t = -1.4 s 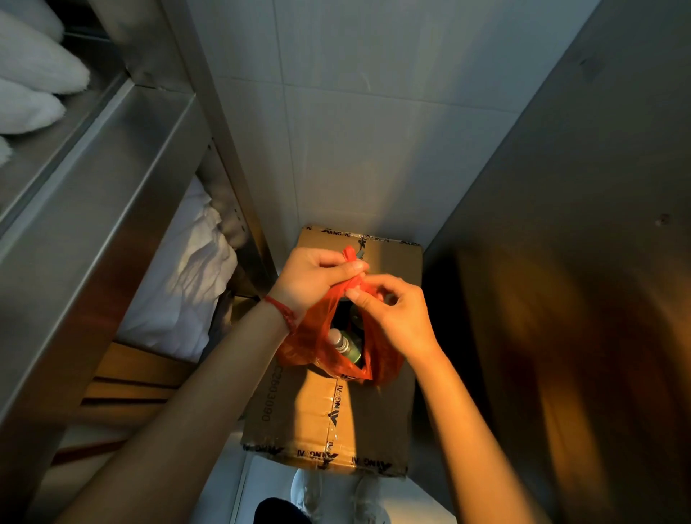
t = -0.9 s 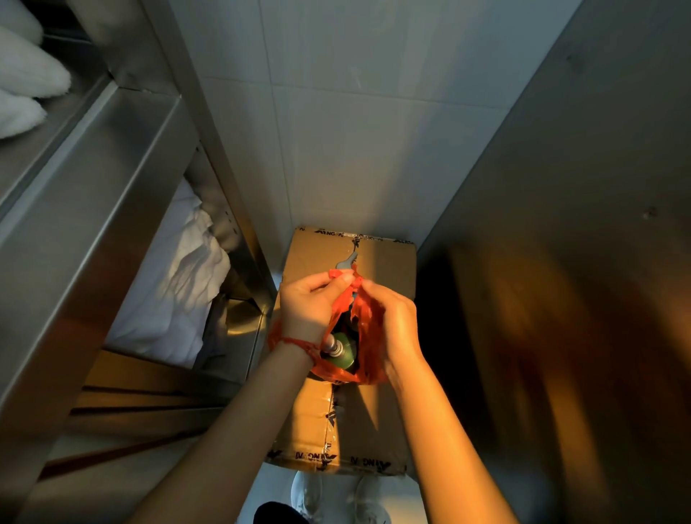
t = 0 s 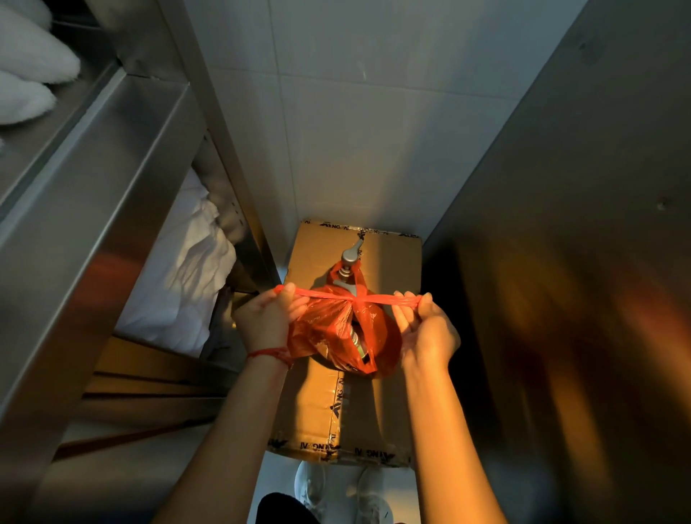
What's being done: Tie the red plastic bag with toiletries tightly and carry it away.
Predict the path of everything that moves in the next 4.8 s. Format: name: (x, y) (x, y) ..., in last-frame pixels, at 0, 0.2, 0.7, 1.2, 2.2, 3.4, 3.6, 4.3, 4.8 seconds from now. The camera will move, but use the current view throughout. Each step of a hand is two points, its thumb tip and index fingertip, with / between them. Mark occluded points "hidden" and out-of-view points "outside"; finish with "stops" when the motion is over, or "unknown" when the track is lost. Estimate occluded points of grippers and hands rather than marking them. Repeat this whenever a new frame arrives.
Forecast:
red plastic bag of toiletries: (345, 324) (348, 327) (359, 334) (363, 343) outside hidden hidden hidden hidden
left hand: (293, 285)/(292, 286) (295, 279)/(298, 280) (378, 262)/(380, 248) (383, 263)/(387, 257) (287, 500)/(279, 452) unknown
right hand: (418, 297)/(417, 295) (422, 290)/(419, 290) (381, 257)/(383, 247) (363, 292)/(363, 278) (361, 432)/(356, 456) unknown

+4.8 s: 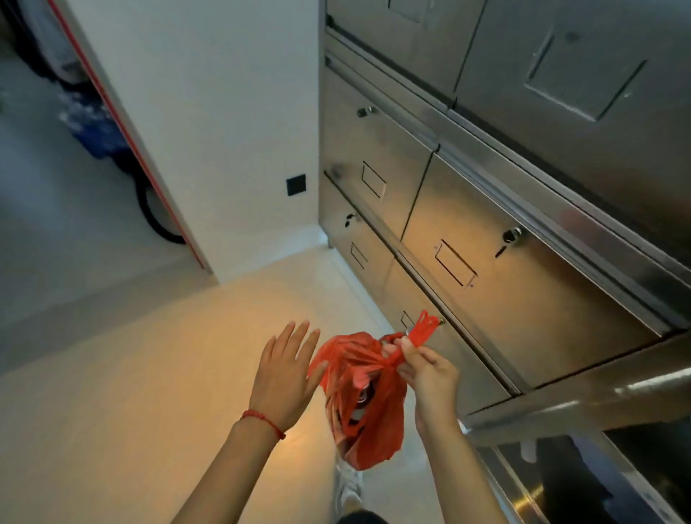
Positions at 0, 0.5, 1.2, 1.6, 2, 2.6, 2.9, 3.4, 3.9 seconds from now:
red plastic bag of toiletries: (364, 394) (334, 248) (291, 172) (288, 200) (288, 224) (287, 238) (288, 242) stops
left hand: (324, 351)/(312, 347) (293, 229)/(282, 239) (267, 169)/(261, 177) (269, 200)/(262, 203) (272, 225)/(265, 228) (273, 239)/(267, 245) (274, 241)/(268, 248) (276, 245)/(271, 251) (279, 245)/(274, 251)
right hand: (398, 338)/(390, 344) (346, 213)/(341, 214) (304, 162)/(299, 159) (298, 193)/(296, 193) (296, 220)/(294, 215) (295, 233)/(293, 232) (295, 237)/(293, 237) (297, 238)/(298, 235) (303, 243)/(304, 242)

